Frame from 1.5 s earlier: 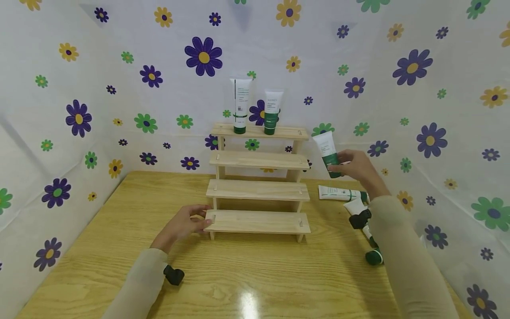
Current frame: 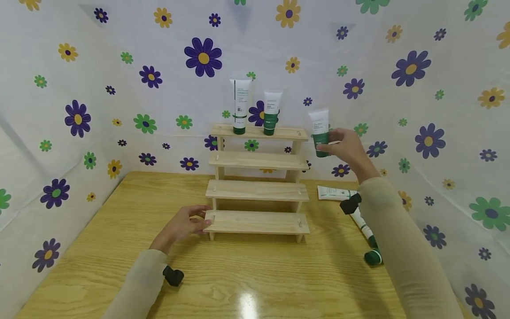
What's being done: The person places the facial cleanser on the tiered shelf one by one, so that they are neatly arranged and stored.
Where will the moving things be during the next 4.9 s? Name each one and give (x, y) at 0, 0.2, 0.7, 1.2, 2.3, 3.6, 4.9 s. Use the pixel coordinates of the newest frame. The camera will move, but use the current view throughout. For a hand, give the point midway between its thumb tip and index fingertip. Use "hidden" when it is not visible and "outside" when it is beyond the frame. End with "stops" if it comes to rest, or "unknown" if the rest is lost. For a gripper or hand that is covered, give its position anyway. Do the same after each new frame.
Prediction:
short white and green cleanser tube: (320, 133) (319, 130) (316, 125) (313, 121) (304, 118) (301, 115) (301, 115)
right hand: (320, 140) (319, 138) (316, 133) (312, 130) (303, 126) (300, 123) (322, 149)

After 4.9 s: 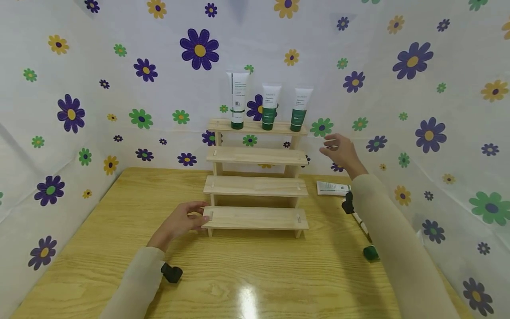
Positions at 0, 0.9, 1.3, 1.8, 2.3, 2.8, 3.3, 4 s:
tall white cleanser tube with green cap: (338, 189) (338, 189) (337, 189) (332, 188) (331, 188) (332, 183) (331, 172) (331, 163)
right hand: (322, 145) (340, 183) (340, 187) (335, 188) (332, 189) (333, 184) (332, 175) (332, 164)

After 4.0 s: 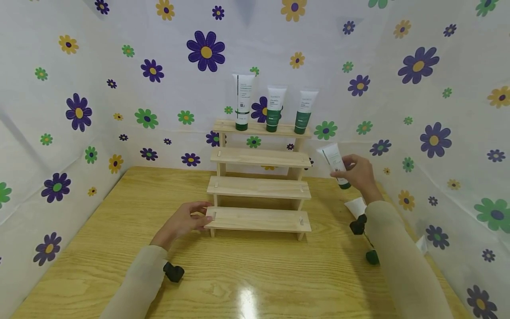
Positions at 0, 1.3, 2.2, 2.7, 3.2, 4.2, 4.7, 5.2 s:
tall white cleanser tube with green cap: (336, 166) (332, 148) (319, 142) (315, 140) (310, 137) (286, 135) (274, 135) (264, 133)
right hand: (336, 167) (332, 148) (318, 143) (315, 141) (310, 138) (286, 136) (274, 136) (265, 134)

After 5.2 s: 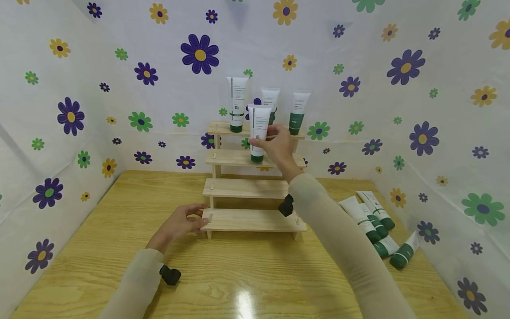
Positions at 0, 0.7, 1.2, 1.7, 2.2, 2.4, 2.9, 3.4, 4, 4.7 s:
tall white cleanser tube with green cap: (258, 134) (247, 134) (240, 134) stops
right hand: (259, 135) (249, 135) (242, 136) (240, 137) (241, 139) (253, 138) (291, 145) (323, 164) (350, 192) (362, 212)

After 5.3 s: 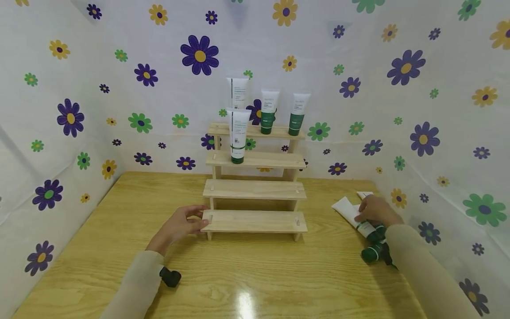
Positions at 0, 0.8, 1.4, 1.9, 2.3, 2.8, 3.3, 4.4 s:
tall white cleanser tube with green cap: (357, 219) (351, 219) (350, 219) (350, 219) (340, 206) (337, 188) (336, 176) (324, 158)
right hand: (358, 215) (348, 215) (350, 218) (346, 218) (338, 204) (335, 186) (334, 175) (321, 156)

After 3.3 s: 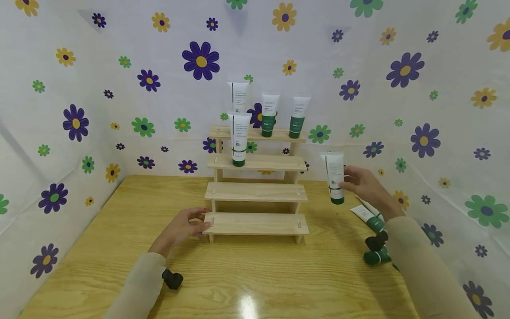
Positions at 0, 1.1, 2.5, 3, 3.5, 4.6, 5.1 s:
tall white cleanser tube with green cap: (335, 177) (322, 159) (302, 151) (295, 150) (290, 146) (276, 140) (273, 139)
right hand: (335, 177) (321, 158) (304, 150) (298, 149) (293, 145) (279, 139) (276, 137)

